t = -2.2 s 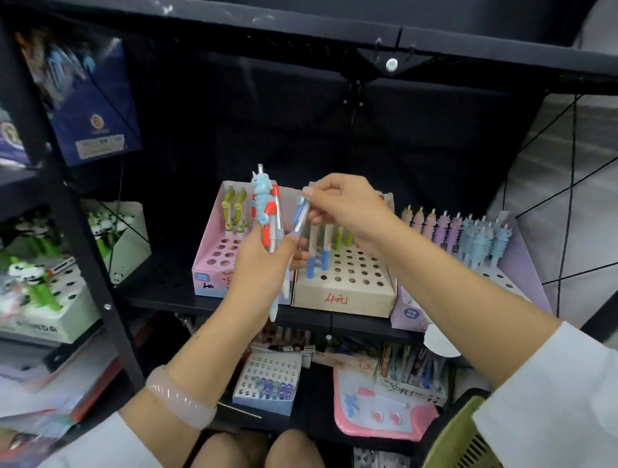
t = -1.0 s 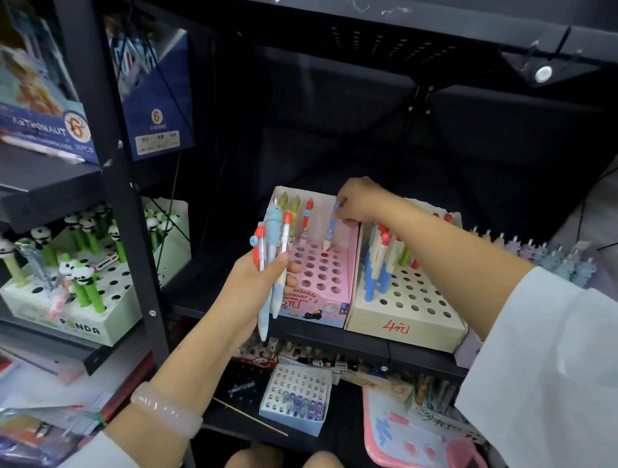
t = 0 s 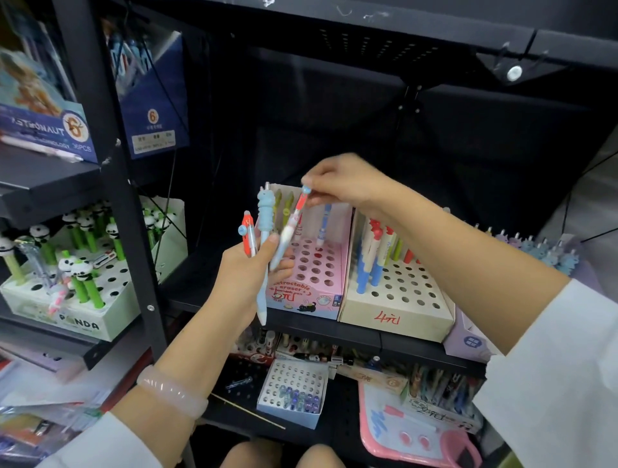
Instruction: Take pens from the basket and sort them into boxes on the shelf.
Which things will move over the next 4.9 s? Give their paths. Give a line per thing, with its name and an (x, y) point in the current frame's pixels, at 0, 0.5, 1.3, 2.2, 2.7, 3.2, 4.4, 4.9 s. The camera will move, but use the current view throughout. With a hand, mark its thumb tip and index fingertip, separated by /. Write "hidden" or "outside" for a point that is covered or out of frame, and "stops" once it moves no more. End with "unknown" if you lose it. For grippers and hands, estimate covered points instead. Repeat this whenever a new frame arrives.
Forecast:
red and white pen: (291, 227) (312, 210) (312, 220) stops
blue unicorn pen: (264, 246) (251, 252) (292, 246) (537, 230) (572, 262) (559, 276) hidden hidden
red and white pen: (252, 251) (239, 252) (276, 242) (446, 280) (486, 285) (478, 280) (335, 206) (299, 222)
left hand: (274, 233)/(281, 235) (259, 238)/(269, 241) (299, 233)/(305, 234) (462, 264)/(469, 267) (485, 276)/(504, 278) (480, 279)/(489, 283) (289, 240)/(290, 223) (269, 246)/(272, 226)
right hand: (301, 179)/(302, 186) (309, 176)/(317, 177) (311, 172)/(309, 190) (552, 199)/(559, 197) (583, 238)/(594, 236) (560, 269)/(569, 264) (340, 176)/(348, 175) (300, 205)/(311, 208)

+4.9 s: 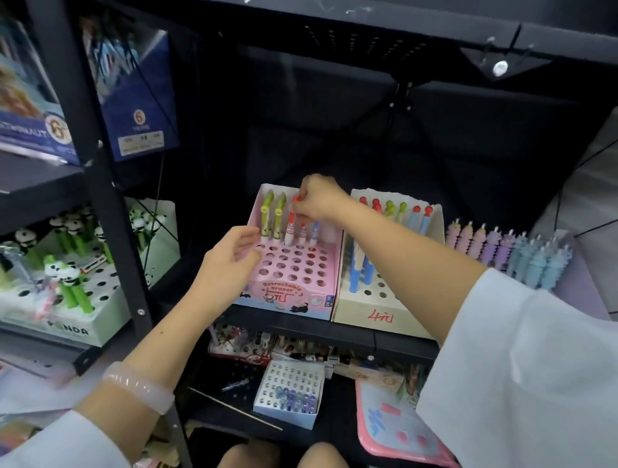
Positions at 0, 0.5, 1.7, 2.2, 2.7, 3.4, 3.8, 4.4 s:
left hand: (260, 247)/(263, 227) (292, 257)/(300, 240) outside outside outside outside outside outside
right hand: (291, 205)/(302, 207) (319, 189)/(313, 195) outside outside outside outside outside outside/(528, 463)

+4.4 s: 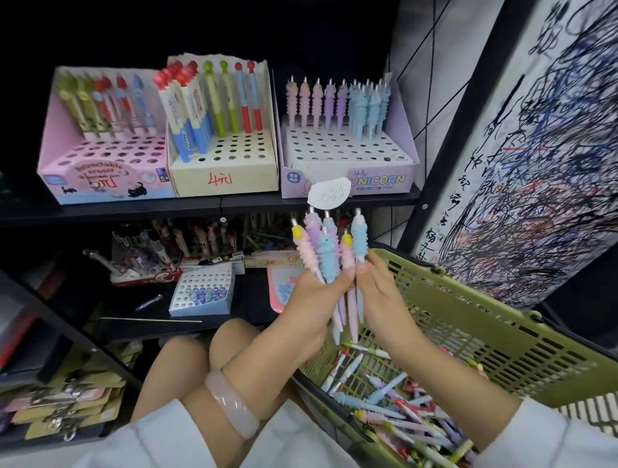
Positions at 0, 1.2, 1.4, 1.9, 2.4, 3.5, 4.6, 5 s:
blue unicorn pen: (359, 261) (398, 94) (392, 106) hidden hidden hidden hidden hidden
pink unicorn pen: (350, 282) (311, 151) (311, 148) (299, 144) (317, 84) (294, 102) (287, 93) (287, 93)
purple unicorn pen: (331, 261) (301, 122) (303, 117) (289, 115) (249, 119) (250, 127) (335, 83) (334, 85)
purple unicorn pen: (318, 251) (285, 121) (287, 119) (270, 118) (236, 117) (229, 116) (250, 110) (249, 111)
blue unicorn pen: (330, 278) (292, 149) (292, 147) (278, 143) (245, 136) (238, 142) (258, 138) (256, 136)
pink unicorn pen: (315, 270) (279, 141) (279, 137) (263, 137) (233, 129) (224, 136) (247, 132) (245, 132)
left hand: (352, 267)/(353, 253) (309, 143)/(314, 144) (311, 141)/(319, 145) (297, 138)/(300, 131) (259, 126)/(261, 117) (253, 133)/(256, 122) (267, 123)/(268, 126) (265, 126)/(264, 133)
right hand: (359, 260)/(339, 250) (401, 66)/(415, 65) (393, 87)/(404, 88) (341, 84)/(334, 93) (332, 34)/(336, 46) (291, 79)/(301, 76) (341, 56)/(347, 52) (340, 60)/(349, 55)

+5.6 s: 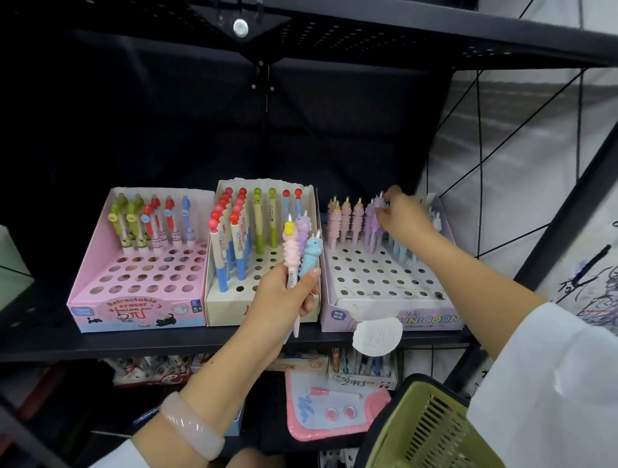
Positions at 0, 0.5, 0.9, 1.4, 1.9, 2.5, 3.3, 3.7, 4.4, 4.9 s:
purple unicorn pen: (301, 249) (300, 250) (344, 197) (390, 214) (385, 229) stops
blue unicorn pen: (305, 274) (307, 273) (312, 269) (305, 264) (308, 265) (326, 241) (418, 229) (410, 242) hidden hidden
pink unicorn pen: (293, 272) (292, 271) (289, 276) (286, 274) (288, 275) (294, 275) (311, 278) (315, 276) (359, 202) (350, 221)
left hand: (313, 267)/(316, 278) (314, 266)/(317, 281) (307, 266)/(318, 272) (302, 264)/(311, 265) (305, 268)/(313, 268) (311, 265)/(318, 266) (314, 265)/(330, 267) (316, 266)/(330, 264) (307, 259)/(310, 234) (298, 263)/(300, 235)
right hand: (379, 204)/(389, 198) (316, 210)/(314, 229) (362, 166)/(354, 175) (395, 190)/(408, 185) (391, 219)/(397, 208) (341, 207)/(333, 206) (420, 200)/(429, 197) (404, 235)/(415, 234) (381, 171)/(380, 177) (354, 197)/(358, 203)

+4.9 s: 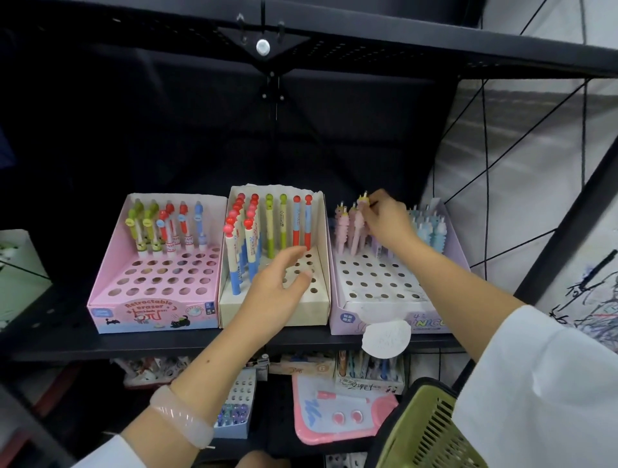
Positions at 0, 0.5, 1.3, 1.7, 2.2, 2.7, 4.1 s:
blue unicorn pen: hidden hidden hidden hidden outside (486, 465) (362, 345)
blue unicorn pen: hidden hidden hidden hidden hidden outside (352, 394)
pink unicorn pen: hidden hidden hidden hidden outside outside (326, 361)
bunch of green, white and pink pens: hidden hidden hidden hidden outside outside (308, 360)
left hand: (309, 267)/(310, 240) (349, 315)/(362, 298) outside outside outside outside/(425, 444) (357, 347)/(347, 323)
right hand: (362, 203)/(366, 208) (380, 250)/(371, 248) outside outside outside outside/(442, 445) (360, 333)/(334, 339)

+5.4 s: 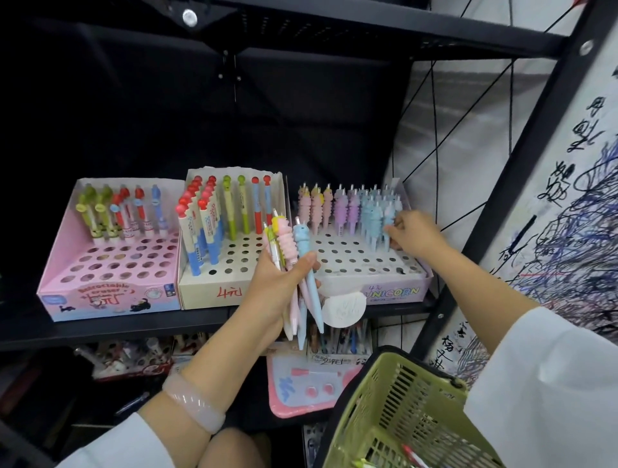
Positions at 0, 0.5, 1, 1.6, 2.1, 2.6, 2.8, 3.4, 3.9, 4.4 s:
blue unicorn pen: (309, 272) (315, 277) (397, 203) (405, 218) (401, 223) hidden hidden hidden hidden hidden
blue unicorn pen: (301, 309) (306, 313) (300, 277) (304, 284) (312, 283) (376, 216) (392, 218) (381, 235) (379, 228) hidden
pink unicorn pen: (294, 265) (301, 267) (291, 264) (295, 266) (300, 267) (299, 273) (302, 273) (300, 278) (298, 249) (336, 198)
bunch of green, white and pink pens: (281, 275) (287, 277) (276, 272) (280, 272) (284, 274) (283, 282) (287, 281) (281, 284) (269, 287) (248, 280)
left hand: (312, 251)/(302, 242) (322, 259)/(309, 241) (303, 259)/(296, 244) (306, 257)/(297, 240) (313, 256)/(302, 245) (310, 260)/(303, 258) (310, 260)/(305, 259) (311, 266)/(301, 259) (289, 252)/(289, 252) (258, 245)/(263, 249)
right hand: (385, 224)/(391, 230) (307, 243)/(306, 243) (408, 173)/(413, 175) (403, 207)/(414, 206) (324, 238)/(321, 246) (389, 187)/(390, 188) (393, 195)/(401, 191) (378, 224)/(391, 216) (301, 216)/(297, 222) (336, 178)/(348, 176)

